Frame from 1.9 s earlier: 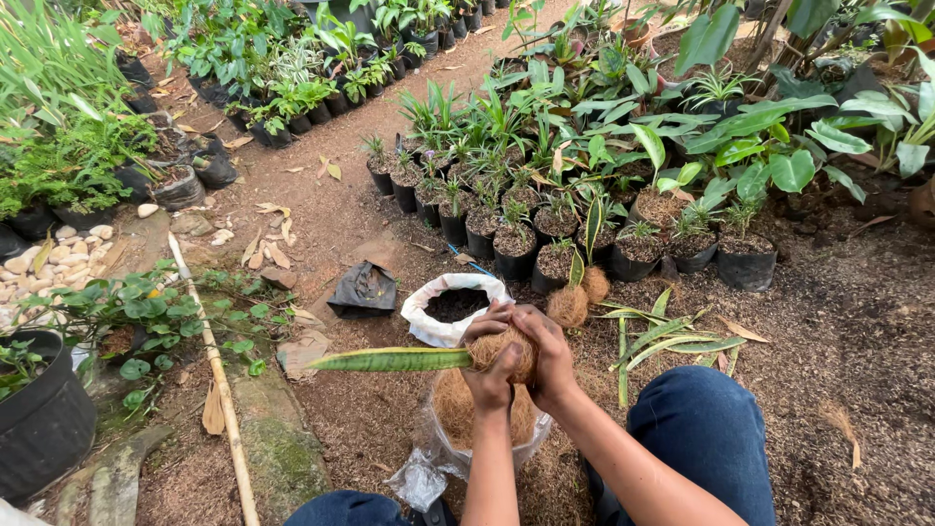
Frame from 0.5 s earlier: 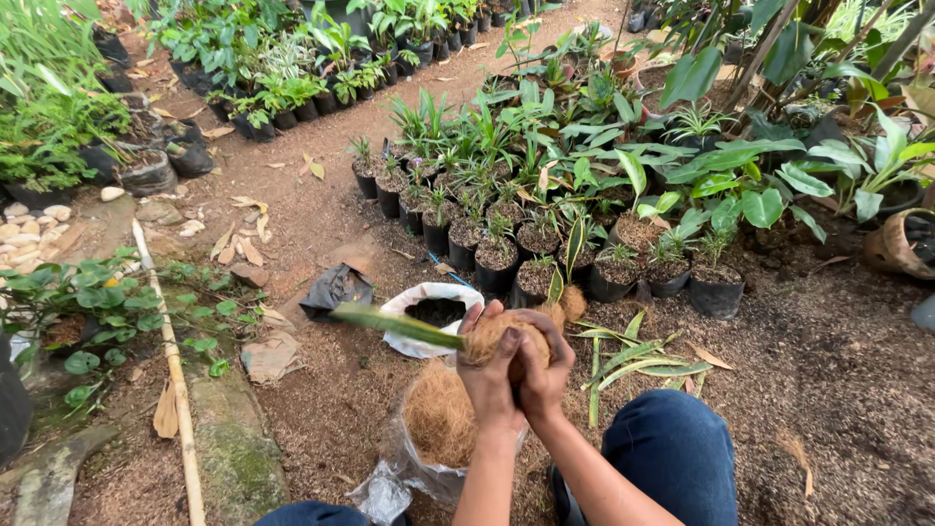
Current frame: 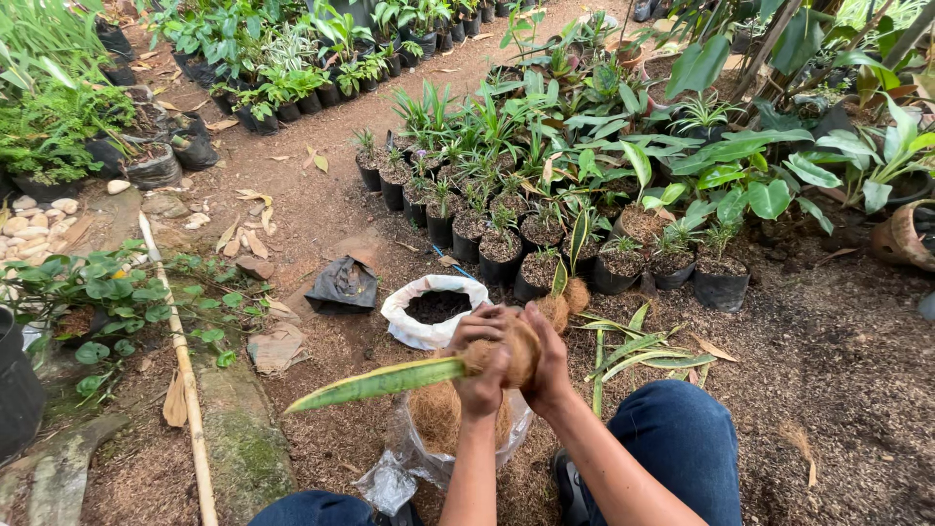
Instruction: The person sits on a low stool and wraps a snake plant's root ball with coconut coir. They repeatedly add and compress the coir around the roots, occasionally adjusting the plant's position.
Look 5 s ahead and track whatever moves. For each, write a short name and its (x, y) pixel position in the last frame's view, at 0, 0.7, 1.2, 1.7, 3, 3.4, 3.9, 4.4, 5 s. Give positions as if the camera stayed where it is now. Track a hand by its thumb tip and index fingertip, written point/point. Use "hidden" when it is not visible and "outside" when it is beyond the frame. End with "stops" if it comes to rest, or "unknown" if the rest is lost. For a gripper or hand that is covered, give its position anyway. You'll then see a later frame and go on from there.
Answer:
snake plant with coir-wrapped root ball: (500, 354) (481, 350) (478, 353) (476, 345) (488, 351) (511, 337) (480, 351) (471, 346) (469, 349)
left hand: (505, 346)/(500, 336) (456, 341)/(460, 323) (452, 341)/(453, 328) (445, 326)/(450, 316) (498, 343)/(485, 312) (545, 346)/(512, 305) (479, 342)/(470, 324) (461, 340)/(452, 318) (437, 326)/(446, 316)
right hand: (536, 311)/(502, 316) (475, 366)/(488, 320) (510, 326)/(486, 324) (470, 367)/(489, 309) (514, 326)/(495, 319) (544, 327)/(526, 314) (523, 312)/(486, 321) (481, 353)/(486, 318) (479, 359)/(491, 300)

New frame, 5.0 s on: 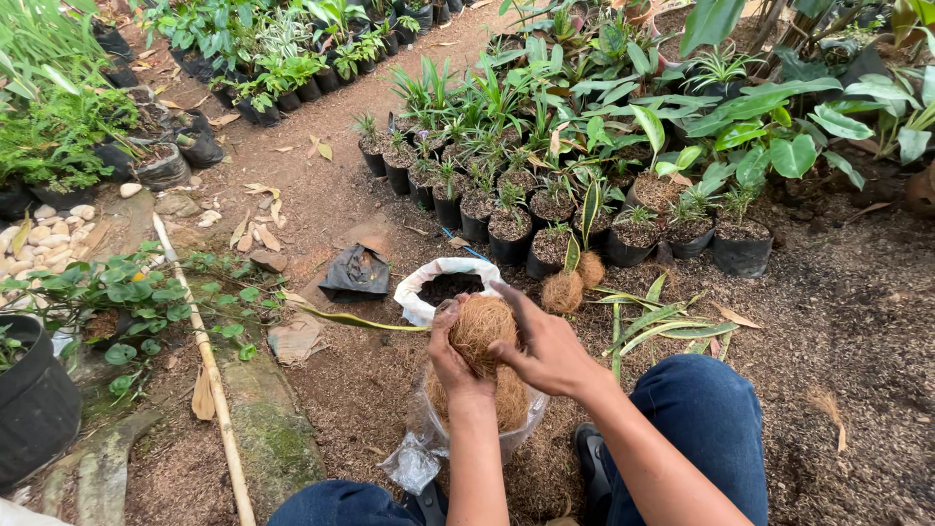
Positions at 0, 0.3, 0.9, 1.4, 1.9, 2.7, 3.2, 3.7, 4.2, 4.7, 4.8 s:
snake plant with coir-wrapped root ball: (481, 332) (494, 334) (494, 332) (471, 327) (479, 334) (487, 333) (513, 331) (531, 316) (517, 329) stops
left hand: (447, 311)/(457, 300) (483, 324)/(478, 307) (469, 317)/(471, 308) (433, 312)/(447, 299) (451, 317)/(451, 306) (471, 322)/(470, 302) (492, 309)/(498, 299) (453, 304)/(464, 268) (484, 304)/(501, 281) (475, 312)/(509, 301) (481, 310)/(503, 304)
right hand: (491, 342)/(500, 281) (523, 302)/(495, 318) (487, 342)/(498, 299) (489, 371)/(499, 292) (502, 313)/(497, 307) (502, 314)/(493, 310) (507, 326)/(511, 289) (552, 298)/(540, 286) (526, 314)/(515, 297) (496, 347)/(501, 311) (502, 332)/(509, 307)

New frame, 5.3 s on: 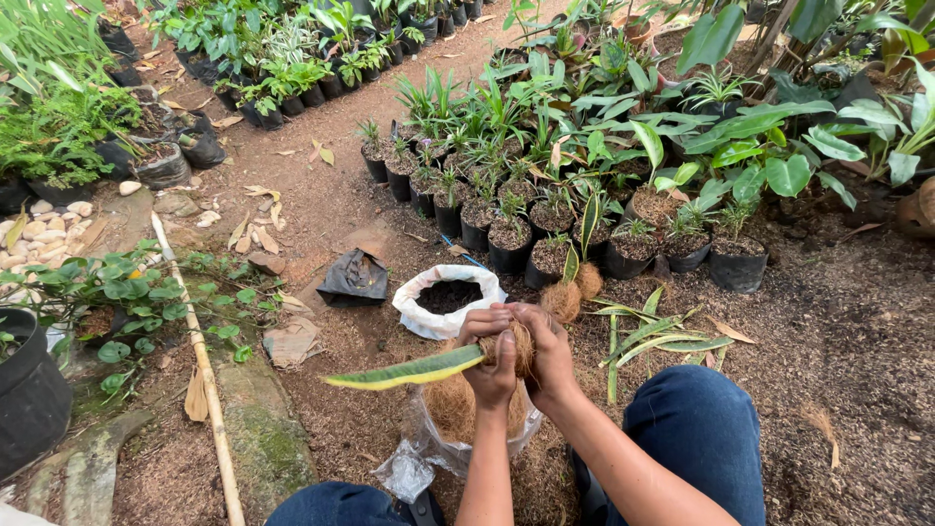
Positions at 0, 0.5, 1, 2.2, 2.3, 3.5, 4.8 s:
snake plant with coir-wrapped root ball: (505, 348) (523, 322) (494, 338) (520, 323) (529, 318) (492, 345) (518, 317)
left hand: (512, 333)/(505, 327) (536, 323)/(506, 293) (497, 318)/(488, 309) (528, 343)/(480, 287) (517, 339)/(474, 285) (460, 317)/(486, 309) (486, 318)/(453, 280)
right hand: (524, 313)/(512, 311) (550, 308)/(539, 300) (519, 308)/(505, 312) (546, 301)/(530, 303) (557, 299)/(545, 295) (477, 352)/(474, 314) (553, 288)/(534, 289)

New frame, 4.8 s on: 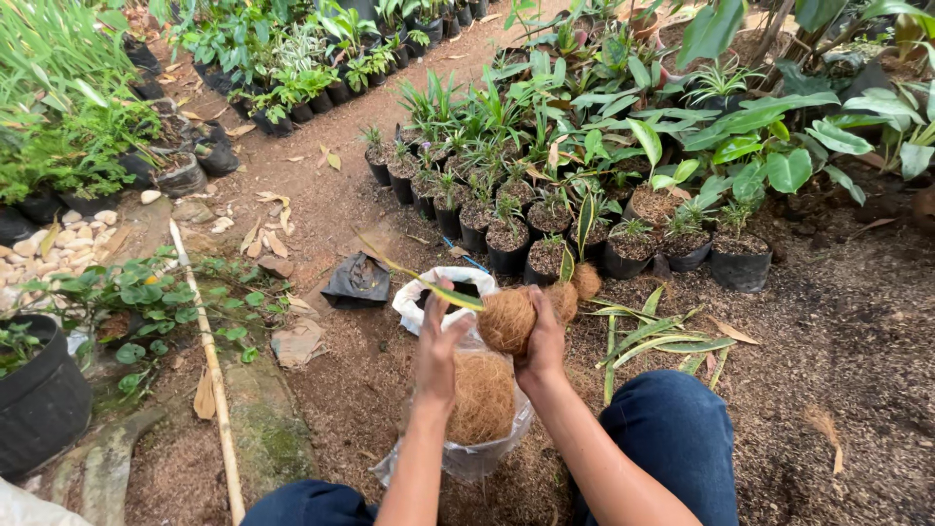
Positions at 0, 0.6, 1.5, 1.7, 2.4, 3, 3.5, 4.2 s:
snake plant with coir-wrapped root ball: (505, 320) (461, 324) (475, 328) (479, 331) (485, 335) (454, 339) stops
left hand: (469, 322)/(441, 283) (468, 307)/(453, 289) (467, 311)/(464, 307) (455, 316)/(469, 314) (470, 314)/(460, 291) (423, 315)/(430, 307) (419, 325)/(422, 315) (412, 328)/(423, 315)
right hand: (540, 291)/(522, 292) (495, 291)/(476, 291) (491, 304)/(477, 287) (497, 303)/(484, 298) (508, 305)/(491, 302) (448, 362)/(477, 312) (462, 334)/(465, 321) (461, 334)/(486, 304)

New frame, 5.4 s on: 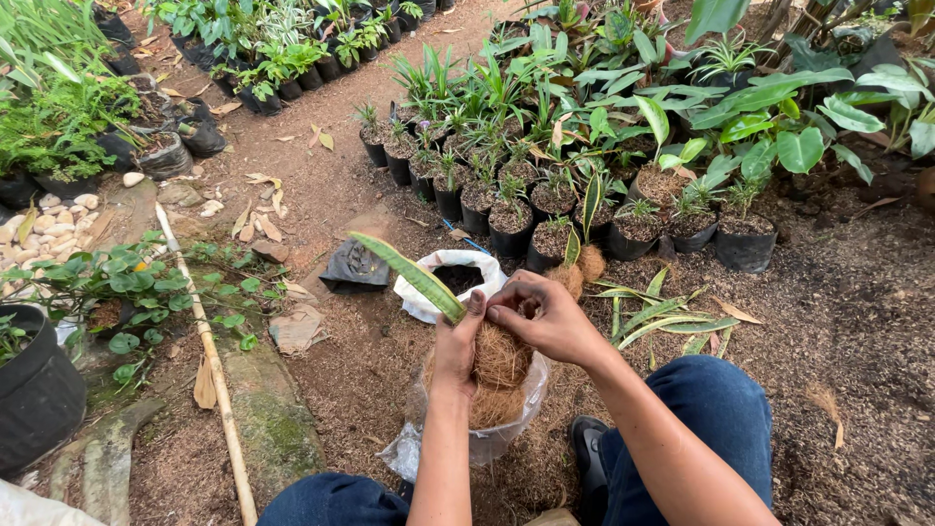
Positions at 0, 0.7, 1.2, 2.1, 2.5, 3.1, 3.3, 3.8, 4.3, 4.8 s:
snake plant with coir-wrapped root ball: (497, 351) (469, 338) (468, 332) (467, 324) (484, 330) (502, 312) (505, 310) (486, 333) (480, 333) (486, 315)
left hand: (478, 294)/(492, 300) (429, 287)/(450, 302) (411, 286)/(443, 296) (437, 303)/(443, 290) (452, 299)/(480, 294) (477, 311)/(432, 278) (472, 310)/(430, 280) (490, 309)/(481, 301) (453, 306)/(462, 305) (469, 306)/(450, 276)
right hand: (493, 315)/(493, 309) (532, 265)/(533, 289) (513, 282)/(488, 266) (492, 301)/(479, 327) (470, 358)/(474, 297) (516, 286)/(509, 282) (522, 293)/(518, 281) (504, 297)/(488, 302) (463, 348)/(467, 296) (508, 288)/(496, 289)

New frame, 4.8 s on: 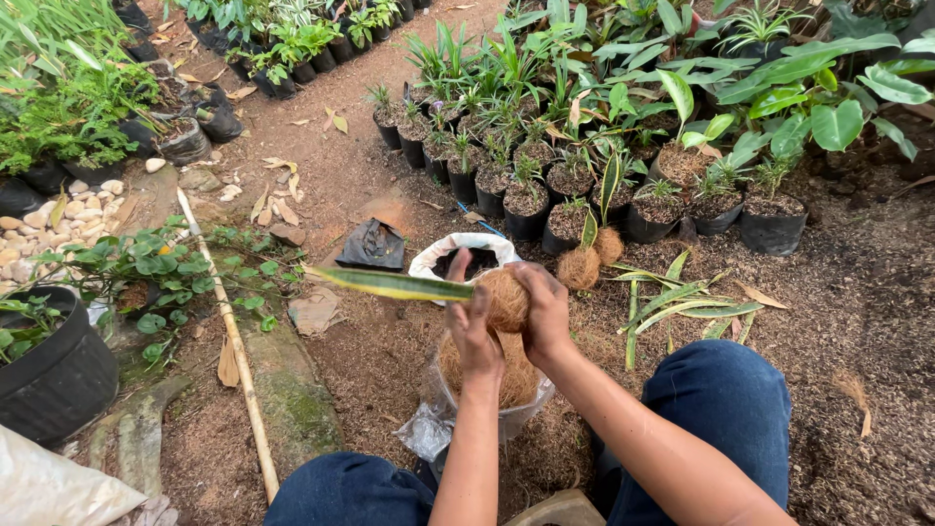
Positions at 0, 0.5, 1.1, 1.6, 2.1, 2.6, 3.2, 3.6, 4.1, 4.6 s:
snake plant with coir-wrapped root ball: (500, 298) (502, 301) (442, 307) (389, 323) (418, 315) (466, 312) (515, 239) (521, 227) (532, 251) (521, 239)
left hand: (482, 289)/(463, 258) (476, 288)/(495, 269) (410, 299)/(417, 269) (346, 337)/(358, 307) (388, 315)/(403, 287) (428, 307)/(440, 278) (473, 228)/(483, 210) (484, 209)/(478, 195) (500, 228)/(500, 220) (463, 216)/(478, 192)
right hand: (522, 270)/(510, 272) (524, 274)/(510, 274) (464, 274)/(439, 273) (412, 300)/(398, 264) (413, 340)/(402, 277) (463, 337)/(477, 255) (513, 254)/(542, 195) (520, 230)/(541, 206) (530, 265)/(551, 245) (527, 256)/(548, 228)

